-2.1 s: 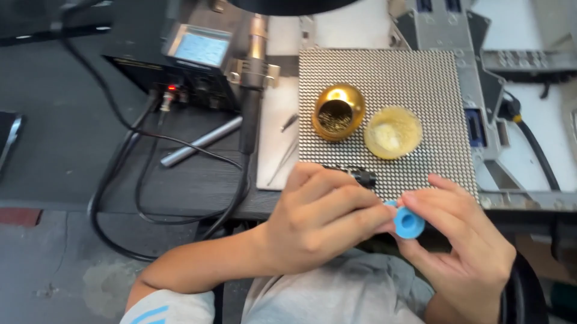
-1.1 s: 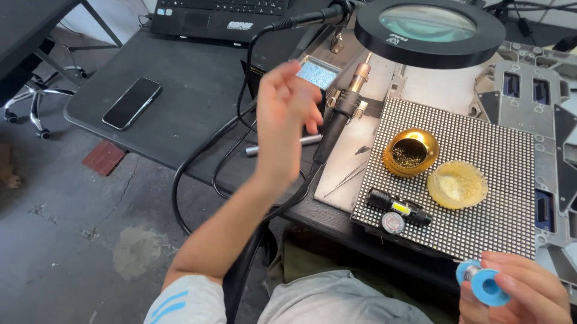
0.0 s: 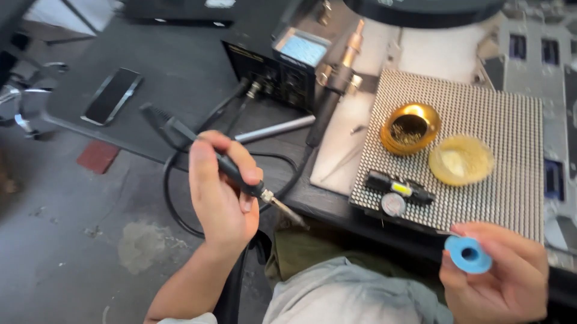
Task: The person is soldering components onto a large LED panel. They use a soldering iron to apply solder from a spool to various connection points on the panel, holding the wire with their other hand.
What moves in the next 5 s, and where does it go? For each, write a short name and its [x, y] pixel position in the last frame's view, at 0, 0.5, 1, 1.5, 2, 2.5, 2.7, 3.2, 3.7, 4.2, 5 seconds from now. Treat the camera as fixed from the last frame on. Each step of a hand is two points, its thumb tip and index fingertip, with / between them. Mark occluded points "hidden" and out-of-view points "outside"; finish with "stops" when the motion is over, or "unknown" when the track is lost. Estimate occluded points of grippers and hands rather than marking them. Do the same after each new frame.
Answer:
blue solder wire spool: [467, 253] [445, 250] [441, 264] [444, 269] [452, 268] [490, 151] [477, 145] [471, 150] [470, 153] [465, 155] [465, 156]
black-handled soldering iron: [233, 173] [323, 184] [347, 177] [360, 175] [342, 141] [406, 124] [407, 126] [393, 133] [386, 148] [401, 152] [395, 152]
left hand: [203, 144]/[231, 151] [303, 189]/[311, 187] [329, 186]/[335, 182] [344, 183]/[351, 182] [318, 153]/[312, 146] [419, 142]/[419, 121] [424, 141]/[418, 124] [426, 145]/[422, 130] [421, 156]/[413, 139] [429, 157]/[422, 142] [420, 160]/[411, 140]
right hand: [446, 244]/[482, 238] [429, 248]/[450, 249] [430, 272]/[440, 263] [436, 276]/[444, 269] [437, 271]/[452, 264] [481, 153]/[488, 152] [468, 147]/[467, 145] [463, 154]/[460, 149] [466, 162]/[463, 147] [460, 162]/[457, 148] [462, 163]/[457, 151]

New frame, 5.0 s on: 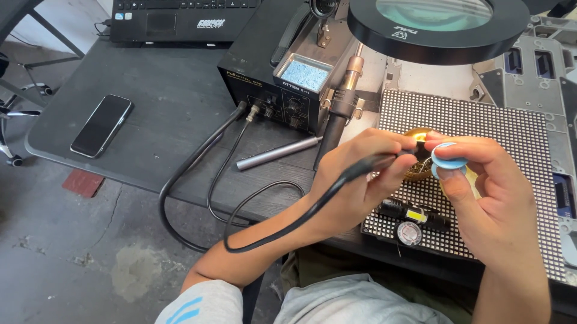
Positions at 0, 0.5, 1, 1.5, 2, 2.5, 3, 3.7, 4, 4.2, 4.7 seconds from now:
blue solder wire spool: [448, 159] [445, 159] [440, 157] [493, 266] [436, 267] [424, 262] stops
black-handled soldering iron: [383, 160] [386, 172] [323, 180] [301, 216] [326, 210] [329, 208] [331, 209] stops
left hand: [407, 165]/[397, 147] [414, 174]/[408, 153] [338, 189]/[367, 167] [297, 220]/[298, 210] [319, 211]/[319, 206] [324, 211]/[326, 207] stops
right hand: [445, 166]/[440, 154] [439, 167]/[435, 154] [433, 163]/[434, 148] [476, 267]/[524, 266] [423, 267]/[448, 266] [412, 264]/[434, 264] stops

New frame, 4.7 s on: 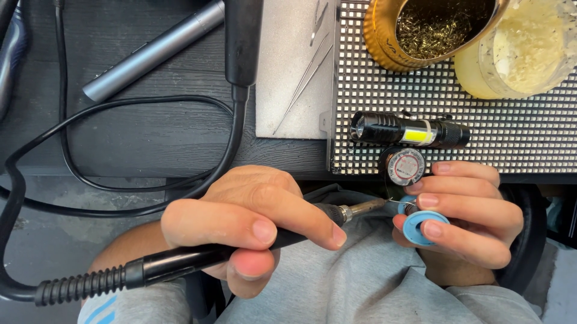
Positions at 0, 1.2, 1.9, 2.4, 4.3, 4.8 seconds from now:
blue solder wire spool: [420, 222] [420, 221] [417, 220] [415, 220] [552, 131] [563, 128]
black-handled soldering iron: [264, 239] [263, 239] [261, 239] [259, 237] [243, 244] [231, 254]
left hand: [248, 264]/[254, 234] [249, 263]/[255, 234] [246, 259]/[251, 230] [246, 259]/[250, 225] [243, 259]/[246, 230] [238, 261]/[243, 240]
right hand: [404, 223]/[438, 230] [403, 220]/[438, 230] [401, 218]/[435, 228] [400, 216]/[430, 226] [541, 132]/[566, 128] unknown

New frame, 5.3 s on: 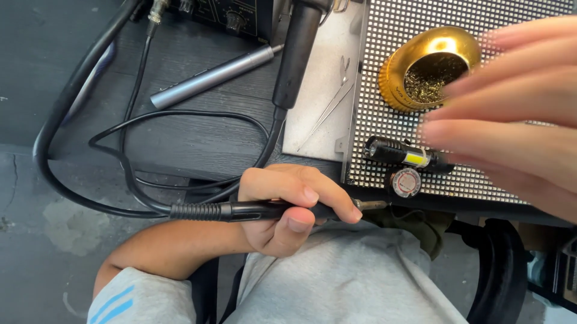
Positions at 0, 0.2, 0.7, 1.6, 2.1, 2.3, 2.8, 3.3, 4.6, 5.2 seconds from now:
black-handled soldering iron: [294, 211] [295, 212] [300, 208] [325, 194] [329, 184] [330, 181] [332, 177] [335, 175] [332, 175] [327, 175]
black curved-tip tweezers: [344, 69] hidden hidden [536, 230] [505, 193] [495, 177] [485, 172] stops
left hand: [302, 211]/[306, 199] [302, 212]/[306, 200] [306, 213]/[310, 197] [320, 203]/[319, 186] [324, 190]/[322, 178] [326, 186]/[324, 175] [327, 180]/[323, 173] [330, 179]/[327, 171] [327, 181]/[326, 171] [324, 180]/[317, 169]
right hand: [456, 143]/[433, 113] [389, 84]/[393, 95] [394, 68]/[385, 75] outside/[558, 235] [485, 203]/[481, 192] [472, 188]/[494, 184] [457, 178]/[481, 174] stops

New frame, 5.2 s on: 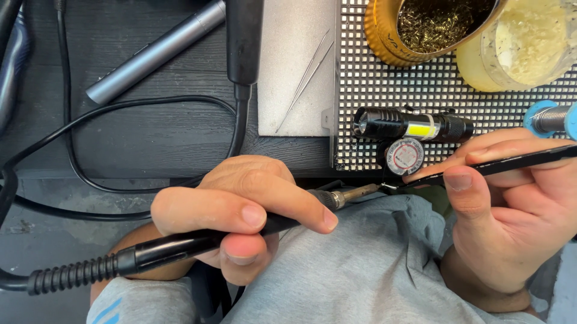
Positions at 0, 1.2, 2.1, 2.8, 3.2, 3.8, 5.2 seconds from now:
black-handled soldering iron: [251, 229] [239, 238] outside [327, 244] [332, 221] [314, 219] [320, 166]
left hand: [239, 245]/[240, 217] [237, 249]/[240, 220] outside [386, 283]/[368, 272] [365, 311]/[373, 247] [394, 260]/[370, 244] [385, 187]/[376, 186]
right hand: [456, 163]/[485, 160] [460, 158]/[483, 152] [463, 166]/[478, 166] [453, 166]/[470, 166] [454, 165]/[471, 165] [453, 164]/[470, 161] [451, 155]/[469, 155]

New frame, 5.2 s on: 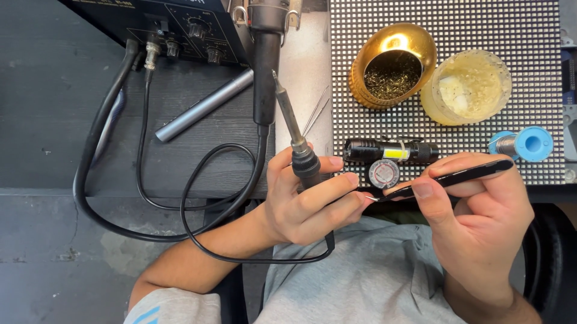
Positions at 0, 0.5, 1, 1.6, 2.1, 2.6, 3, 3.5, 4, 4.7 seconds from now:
black-handled soldering iron: [312, 182] [297, 180] [307, 172] [305, 189] [305, 190] [305, 188] [306, 186] [304, 188] [300, 192] [216, 228]
black curved-tip tweezers: [444, 181] [443, 180] [441, 184] [441, 187] [444, 187] [442, 183] [432, 181] [432, 177] [434, 176] [435, 181]
left hand: [363, 198]/[358, 198] [364, 201]/[341, 199] [356, 198]/[354, 187] [357, 218]/[351, 210] [354, 206]/[356, 202] [357, 197]/[354, 196] [358, 194]/[357, 195] [359, 200]/[352, 197] [333, 204]/[331, 218] [201, 234]/[220, 225]
right hand: [421, 174]/[437, 174] [421, 175]/[440, 171] [421, 177]/[439, 172] [423, 185]/[441, 177] [422, 186]/[449, 176] [420, 179]/[447, 172] [412, 178]/[439, 171] [411, 173]/[439, 166] [415, 170]/[439, 166] [416, 180]/[432, 176]

